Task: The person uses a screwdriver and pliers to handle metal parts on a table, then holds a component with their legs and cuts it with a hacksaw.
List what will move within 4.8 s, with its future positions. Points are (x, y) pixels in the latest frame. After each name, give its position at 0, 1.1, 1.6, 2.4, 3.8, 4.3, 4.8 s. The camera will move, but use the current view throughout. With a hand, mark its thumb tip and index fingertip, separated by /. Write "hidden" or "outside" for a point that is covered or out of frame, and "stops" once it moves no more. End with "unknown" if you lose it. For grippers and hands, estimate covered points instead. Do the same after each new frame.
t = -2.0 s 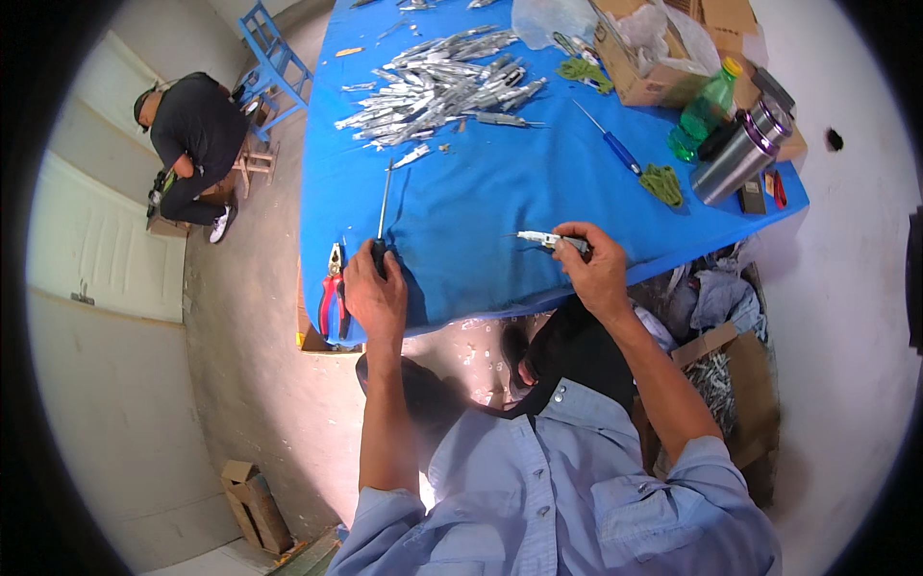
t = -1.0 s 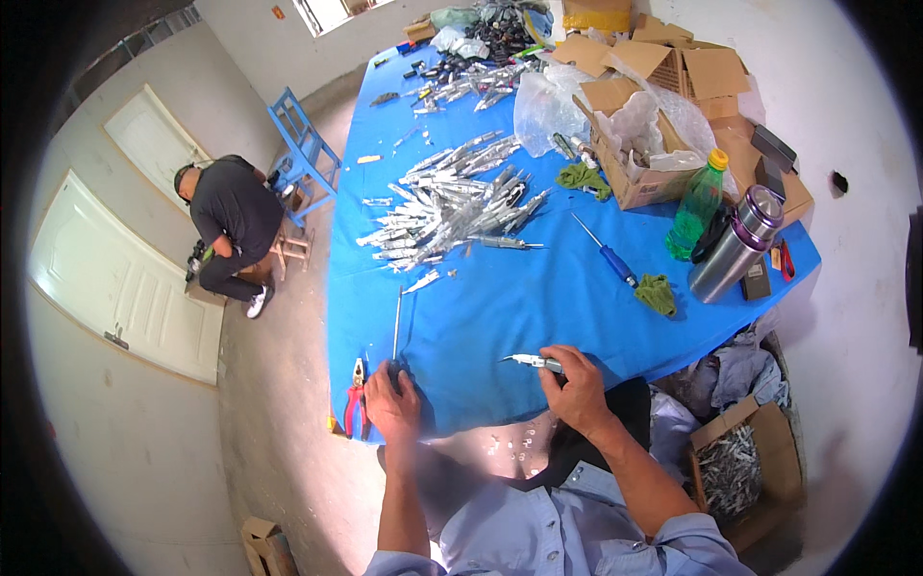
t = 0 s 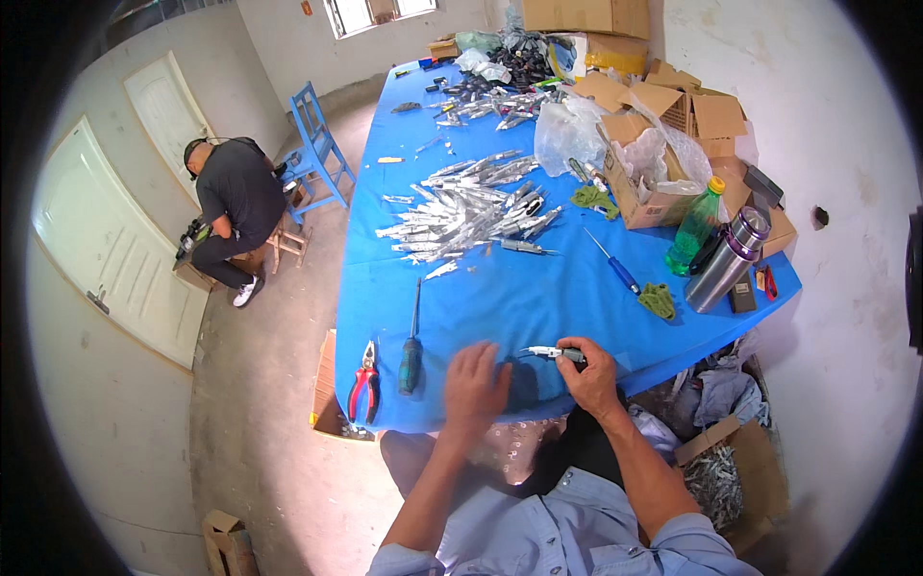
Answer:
white and silver motor assembly: (555, 353) (543, 361) stops
left hand: (502, 367)/(494, 345) (534, 372)/(532, 356) (535, 371)/(533, 353) (535, 369)/(532, 351) (531, 370)/(520, 371) (533, 370)/(523, 371) (535, 373)/(530, 370)
right hand: (561, 357)/(563, 344) (554, 370)/(552, 350) (552, 368)/(550, 349) (549, 366)/(550, 353) (545, 373)/(547, 356) stops

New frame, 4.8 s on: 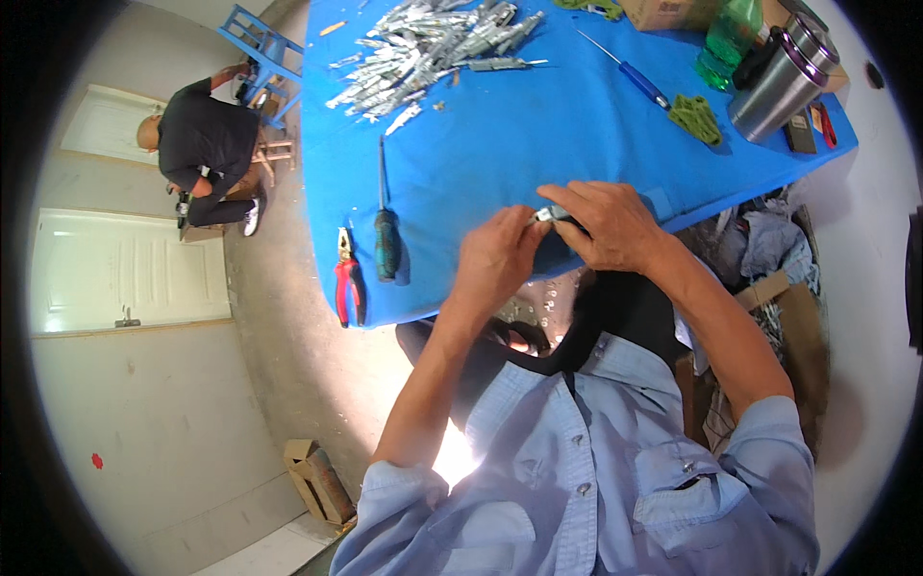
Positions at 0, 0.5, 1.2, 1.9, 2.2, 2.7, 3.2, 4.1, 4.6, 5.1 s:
left hand: (542, 224)/(535, 220) (546, 223)/(532, 220) (542, 218)/(533, 217) (538, 217)/(528, 216) (537, 222)/(523, 224) (540, 236)/(529, 241) stops
right hand: (560, 223)/(552, 199) (564, 218)/(565, 202) (555, 220)/(556, 204) (551, 218)/(554, 199) (550, 227)/(555, 208) (554, 229)/(557, 211) (554, 237)/(555, 219) (556, 231)/(552, 214) (559, 226)/(552, 206) (557, 221)/(553, 203)

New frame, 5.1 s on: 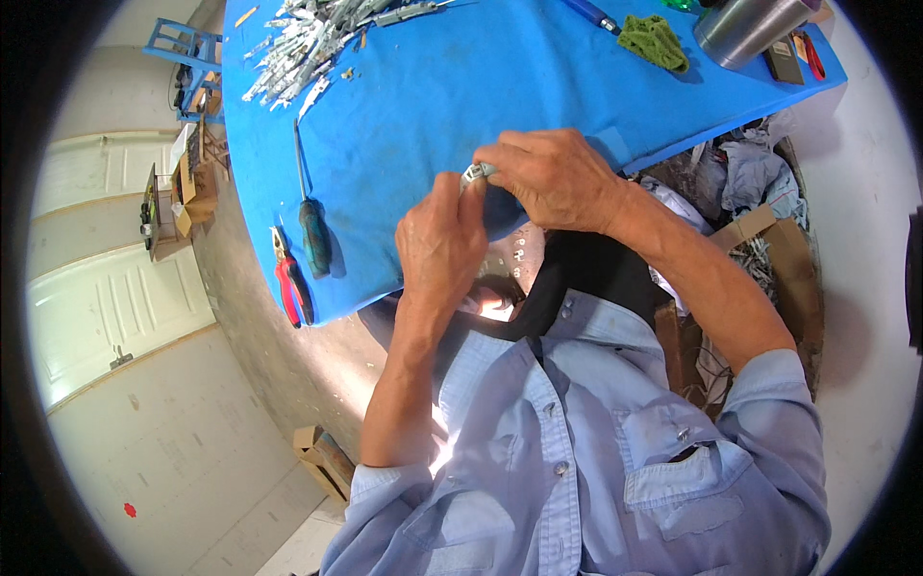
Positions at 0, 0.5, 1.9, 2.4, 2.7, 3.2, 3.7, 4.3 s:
white and silver motor assembly: (475, 173) (472, 172) (471, 178) (468, 174) (469, 173) (474, 167) (478, 165) (511, 223)
left hand: (479, 186)/(459, 204) (474, 179)/(461, 200) (476, 187)/(464, 187) (436, 212)/(415, 195) (414, 228)/(399, 219) (318, 260)/(307, 261) (335, 255)/(320, 254) (453, 260)/(440, 249)
right hand: (494, 182)/(485, 161) (493, 180)/(485, 161) (491, 182)/(485, 158) (493, 182)/(492, 158) (495, 179)/(494, 157) (501, 175)/(498, 155) (506, 173)/(499, 154) (541, 227)/(533, 220)

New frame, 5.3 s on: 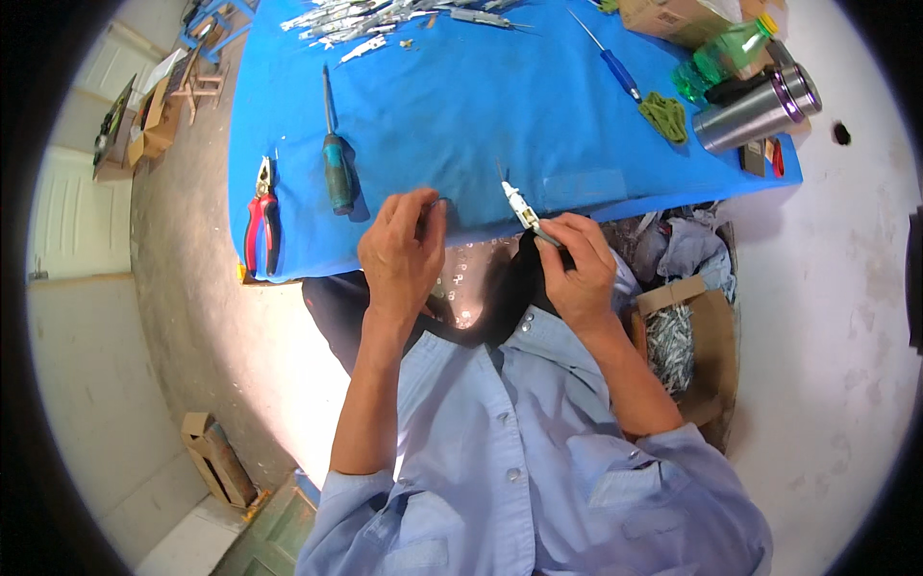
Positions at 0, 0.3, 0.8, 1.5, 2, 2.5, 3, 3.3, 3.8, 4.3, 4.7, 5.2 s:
white and silver motor assembly: (525, 213) (527, 214) (541, 203) (532, 208) (541, 211) (554, 204) (544, 215) (532, 215) (530, 213) (547, 206) (549, 210) (532, 213)
right hand: (546, 236)/(549, 219) (548, 233)/(549, 216) (555, 233)/(562, 216) (535, 236)/(543, 218) (567, 236)/(551, 223) (557, 240)/(562, 220) (556, 246)/(565, 225) (549, 244)/(555, 221) (541, 236)/(545, 216) (551, 239)/(564, 219) (554, 241)/(566, 222) (545, 241)/(549, 221)

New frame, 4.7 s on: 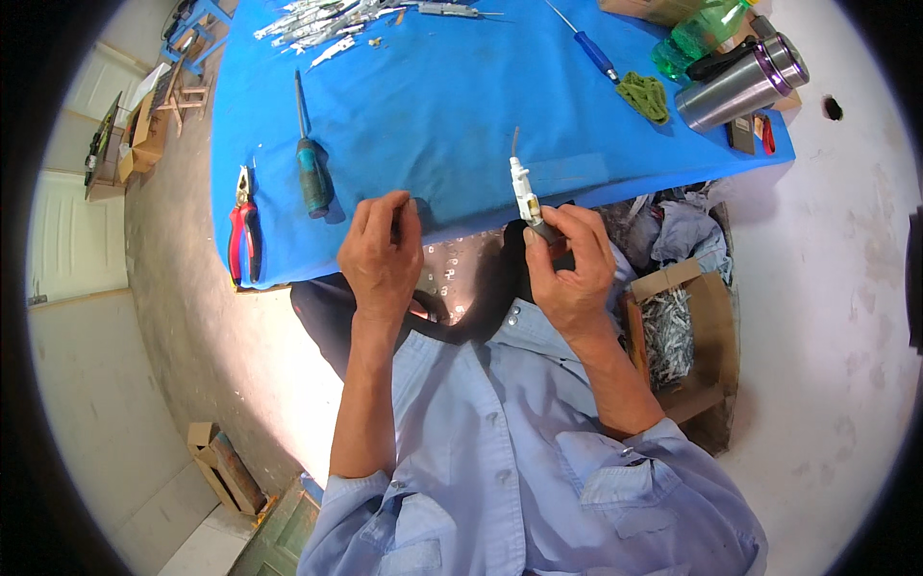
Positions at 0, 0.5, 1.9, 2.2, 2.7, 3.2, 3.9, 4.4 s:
white and silver motor assembly: (526, 200) (511, 205) (517, 200) (518, 199) (506, 205) (509, 212) (514, 211) (563, 199)
left hand: (407, 203)/(404, 199) (406, 205)/(404, 201) (405, 204)/(404, 199) (405, 204)/(404, 199) (406, 204)/(404, 199) (410, 215)/(406, 206) (392, 247)/(384, 238) (353, 223)/(341, 214)
right hand: (534, 231)/(544, 211) (526, 232)/(528, 212) (527, 233)/(534, 211) (526, 233)/(533, 211) (512, 236)/(520, 214) (527, 243)/(512, 226) (535, 242)/(517, 215) (583, 221)/(564, 202)

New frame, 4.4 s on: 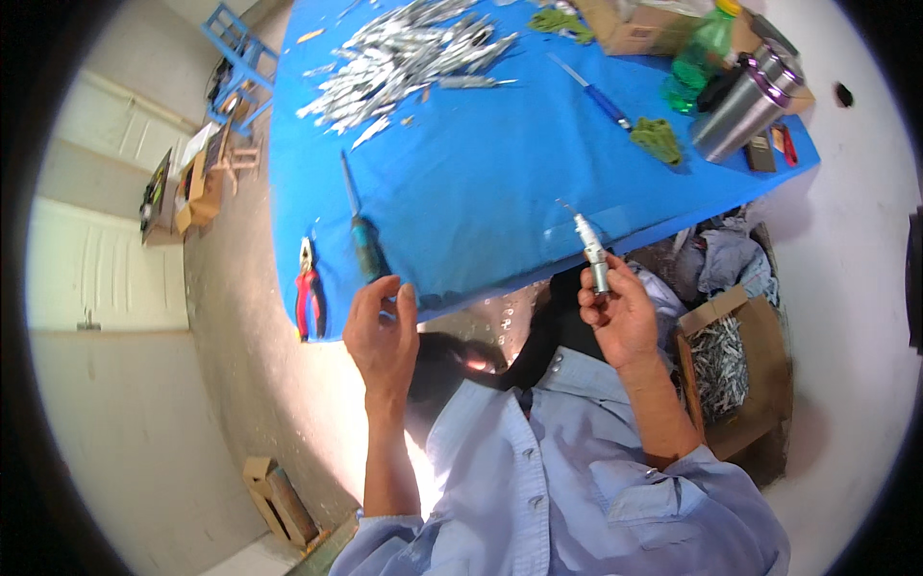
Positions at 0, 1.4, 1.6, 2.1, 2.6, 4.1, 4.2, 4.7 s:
white and silver motor assembly: (593, 252) (642, 253) (620, 250) (549, 272) (549, 276) (514, 285) stops
blue-handled screwdriver: (593, 92) (585, 104) (562, 117) (439, 327) (481, 343) (430, 377) (430, 376) (439, 377)
left hand: (405, 289)/(394, 281) (581, 126)/(596, 112) (569, 130)/(577, 108) (432, 319)/(442, 303) (496, 346)/(490, 325) (434, 374)/(438, 356) (436, 373)/(440, 359) (453, 374)/(451, 359)
right hand: (612, 272)/(594, 254) (657, 273)/(642, 254) (631, 275)/(622, 252) (558, 296)/(548, 271) (552, 306)/(543, 272) (517, 316)/(510, 282) (517, 316)/(510, 282) (520, 309)/(509, 285)

